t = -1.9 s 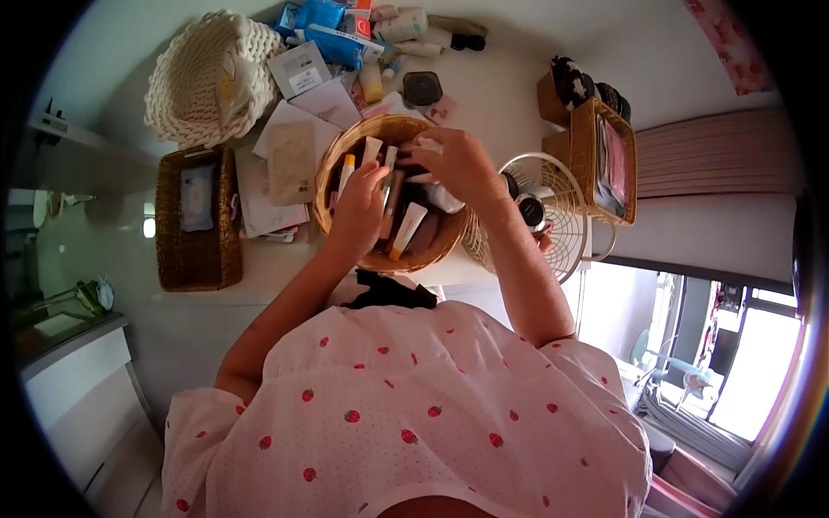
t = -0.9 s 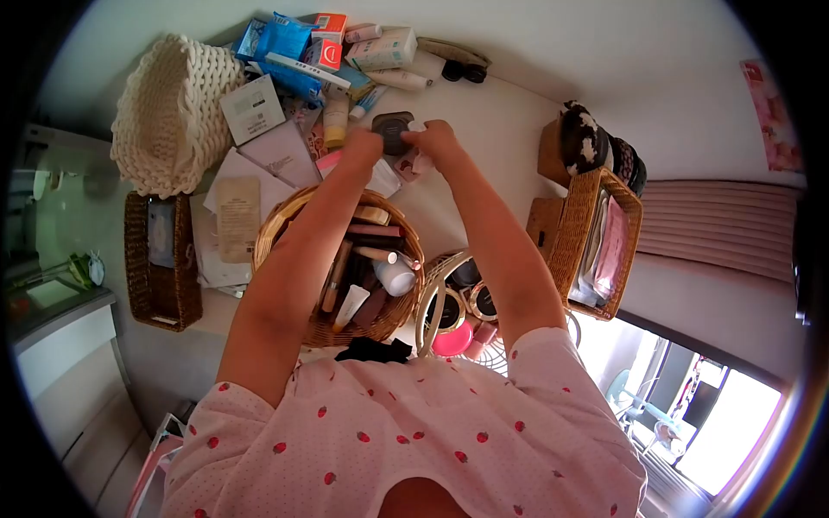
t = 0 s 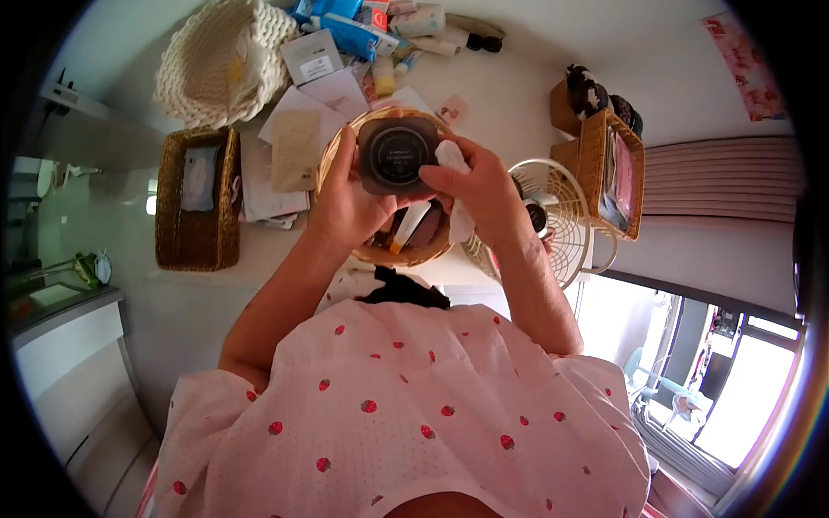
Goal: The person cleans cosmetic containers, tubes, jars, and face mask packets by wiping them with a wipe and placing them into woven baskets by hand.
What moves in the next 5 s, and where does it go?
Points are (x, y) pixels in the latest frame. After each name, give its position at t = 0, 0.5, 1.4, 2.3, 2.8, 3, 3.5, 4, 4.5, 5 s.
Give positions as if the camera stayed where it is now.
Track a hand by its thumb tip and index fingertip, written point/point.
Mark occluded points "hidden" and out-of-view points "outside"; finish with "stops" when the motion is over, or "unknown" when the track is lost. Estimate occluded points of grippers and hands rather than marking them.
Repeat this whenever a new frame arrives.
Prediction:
dark square powder jar: (398, 155) (357, 219) (375, 225) (387, 221) (396, 259) (398, 228) (525, 258) (514, 257) hidden hidden
white cleaning wipe: (452, 162) hidden hidden (420, 195) (416, 214) (422, 243) (536, 306) (541, 299) (496, 184) hidden
left hand: (345, 127)/(406, 114) (347, 179)/(378, 171) (361, 183)/(395, 174) (357, 193)/(380, 193) (373, 214)/(402, 220) (364, 190)/(396, 195) (513, 231)/(518, 204) (486, 204)/(493, 187) (370, 178)/(371, 159) (392, 164)/(403, 158)
right hand: (425, 170)/(426, 146) (346, 183)/(352, 149) (374, 174)/(385, 133) (427, 194)/(408, 187) (433, 217)/(406, 207) (438, 233)/(418, 210) (540, 253)/(538, 235) (531, 259)/(529, 249) (490, 180)/(486, 169) (434, 148)/(430, 139)

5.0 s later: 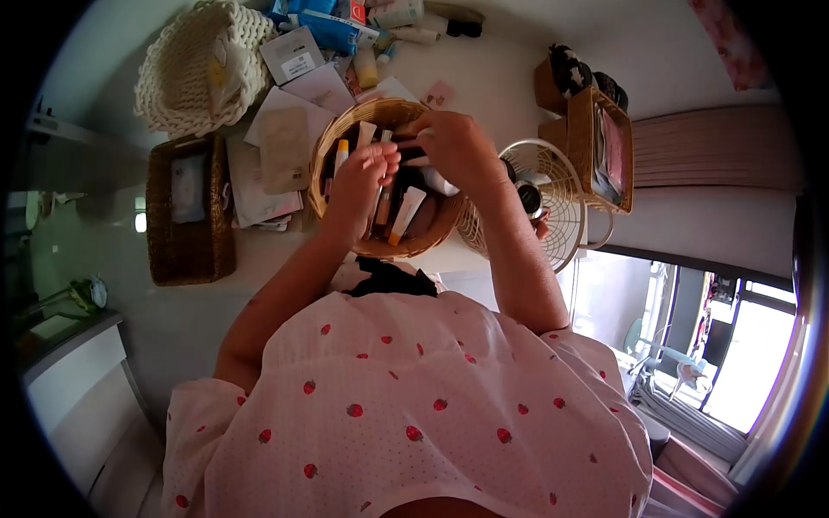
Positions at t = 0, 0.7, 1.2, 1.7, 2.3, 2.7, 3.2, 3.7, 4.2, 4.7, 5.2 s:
white cleaning wipe: hidden hidden hidden hidden hidden hidden (408, 158) (382, 166) (347, 155) (356, 210) (372, 198)
large cream tube with yellow cap: (365, 66) (365, 66) (371, 62) (382, 82) (400, 197) (391, 194) (383, 208) (377, 223) (359, 218) (296, 175) (314, 186)
left hand: (385, 156)/(395, 149) (394, 78)/(404, 73) (370, 82)/(379, 76) (387, 70)/(398, 76) (390, 171)/(408, 174) (378, 202)/(399, 207) (403, 220)/(379, 169) (382, 197)/(399, 195) (339, 184)/(366, 188) (271, 153)/(310, 156) (298, 168)/(323, 165)
right hand: (426, 136)/(421, 128) (392, 85)/(397, 79) (365, 77)/(383, 82) (413, 118)/(425, 118) (374, 115)/(371, 111) (410, 98)/(396, 101) (416, 128)/(386, 132) (398, 138)/(394, 111) (372, 193)/(362, 165) (364, 243)/(372, 218) (363, 237)/(379, 217)

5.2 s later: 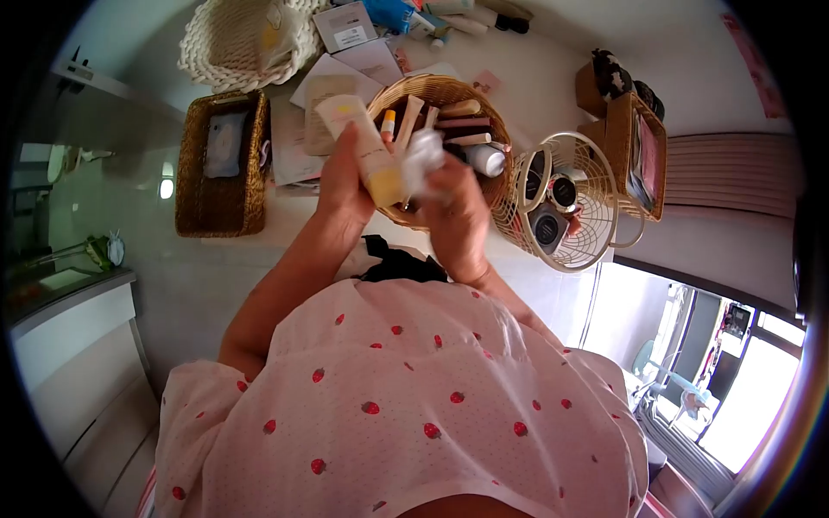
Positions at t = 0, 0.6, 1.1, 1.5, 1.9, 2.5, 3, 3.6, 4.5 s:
white cleaning wipe: (422, 158) (419, 163) (488, 140) (441, 186) (484, 141) (450, 172) (443, 165) (426, 166) (445, 43)
large cream tube with yellow cap: (360, 148) (403, 188) (426, 187) (440, 163) (442, 187) (434, 158) (427, 151) (434, 145) (435, 147)
left hand: (348, 125)/(372, 127) (407, 186)/(416, 188) (420, 181)/(439, 191) (450, 201)/(458, 177) (433, 186)/(447, 176) (432, 159)/(438, 142) (421, 170)/(420, 141) (414, 170)/(420, 147) (440, 50)/(438, 39)
right hand: (408, 197)/(427, 176) (424, 184)/(431, 160) (490, 167)/(498, 146) (452, 206)/(451, 179) (479, 165)/(476, 142) (432, 175)/(441, 177) (430, 173)/(443, 156) (426, 173)/(430, 159) (450, 47)/(451, 38)

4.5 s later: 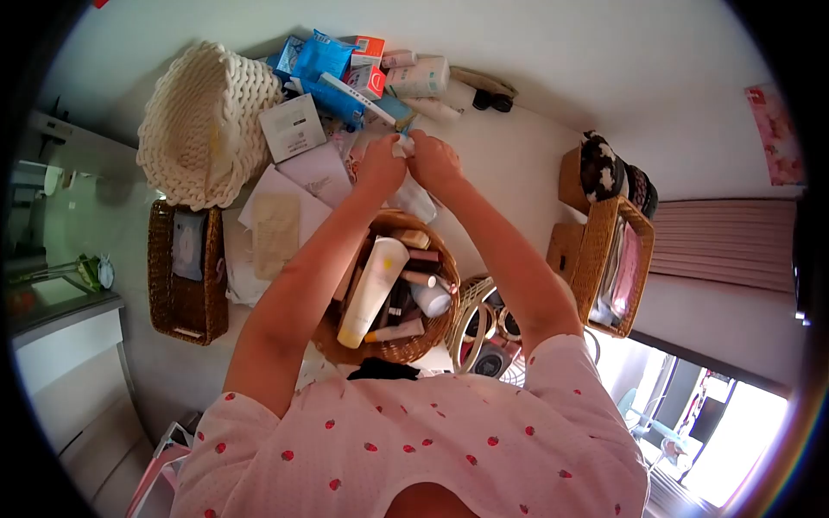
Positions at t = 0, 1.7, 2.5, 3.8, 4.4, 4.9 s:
white cleaning wipe: (403, 146) (432, 287) (371, 320) (343, 361) (380, 343) (445, 207)
small white tube with blue cap: (403, 126) (360, 331) (347, 337) (348, 294) (340, 294) (333, 294)
left hand: (397, 155)/(397, 137) (332, 348)/(358, 360) (332, 382)/(348, 375) (334, 322)/(332, 287) (354, 290)/(363, 266) (387, 184)/(388, 175)
right hand: (408, 153)/(411, 139) (442, 282)/(425, 265) (363, 335)/(390, 289) (330, 360)/(333, 356) (380, 353)/(384, 335) (442, 233)/(446, 211)

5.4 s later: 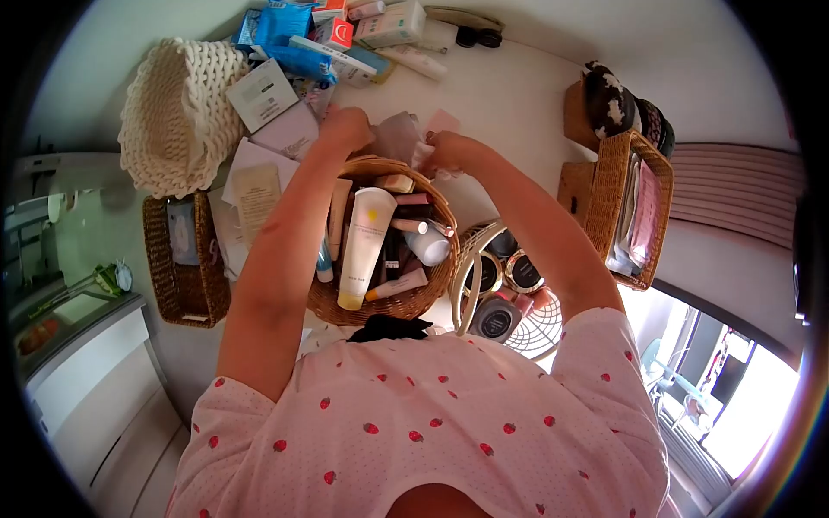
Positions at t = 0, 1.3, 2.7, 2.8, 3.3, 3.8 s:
white cleaning wipe: (424, 154) (429, 132) (263, 203) (230, 216) (188, 256) (207, 239)
white face mask packets: (395, 137) (377, 128) (272, 210) (267, 238) (251, 295) (191, 285)
left hand: (367, 135)/(361, 131) (347, 148)/(355, 134) (269, 213)/(278, 185) (256, 236)/(265, 202) (230, 298)/(237, 276) (184, 303)/(185, 281)
right hand: (420, 171)/(425, 153) (414, 142)/(423, 136) (259, 204)/(256, 170) (232, 220)/(216, 183) (197, 252)/(183, 226) (212, 250)/(205, 225)

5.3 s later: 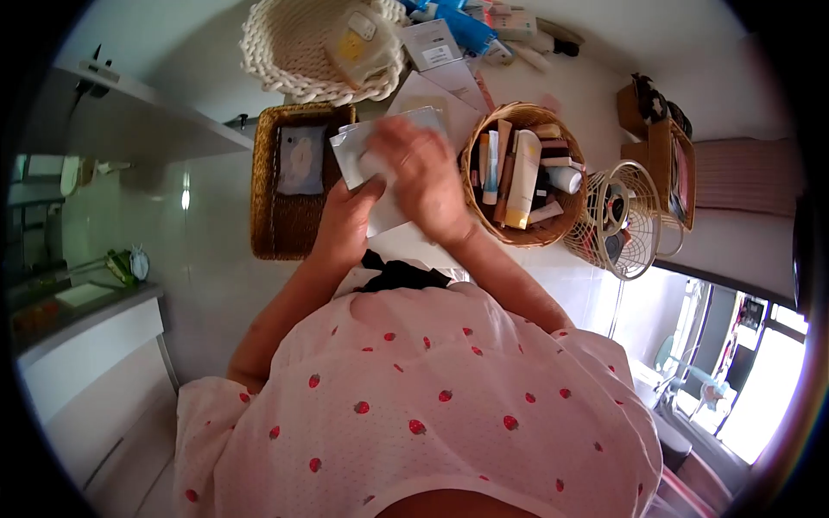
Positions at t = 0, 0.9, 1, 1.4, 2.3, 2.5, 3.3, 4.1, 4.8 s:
white cleaning wipe: (374, 163) (371, 202) (374, 202) (378, 206) (408, 213) hidden hidden (334, 161) (402, 158)
white face mask packets: (386, 168) (335, 214) (339, 211) (345, 212) (380, 218) (377, 203) (357, 206) (300, 159) (316, 161)
light blue packet: (301, 159) (301, 159) (301, 159) (309, 148) (413, 109) (495, 154) (510, 168) (497, 165) (497, 165)
left hand: (381, 188)/(388, 171) (295, 180)/(273, 166) (298, 176)/(278, 163) (306, 171)/(286, 171) (397, 120)/(385, 105) (474, 144)/(469, 123) (494, 177)/(508, 163) (271, 171)/(261, 152) (322, 198)/(314, 159)
right hand: (404, 159)/(391, 127) (355, 216)/(366, 217) (358, 213)/(369, 216) (366, 217)/(377, 216) (398, 226)/(405, 224) (408, 223)/(411, 215) (390, 230)/(380, 216) (331, 175)/(339, 161) (398, 172)/(409, 144)

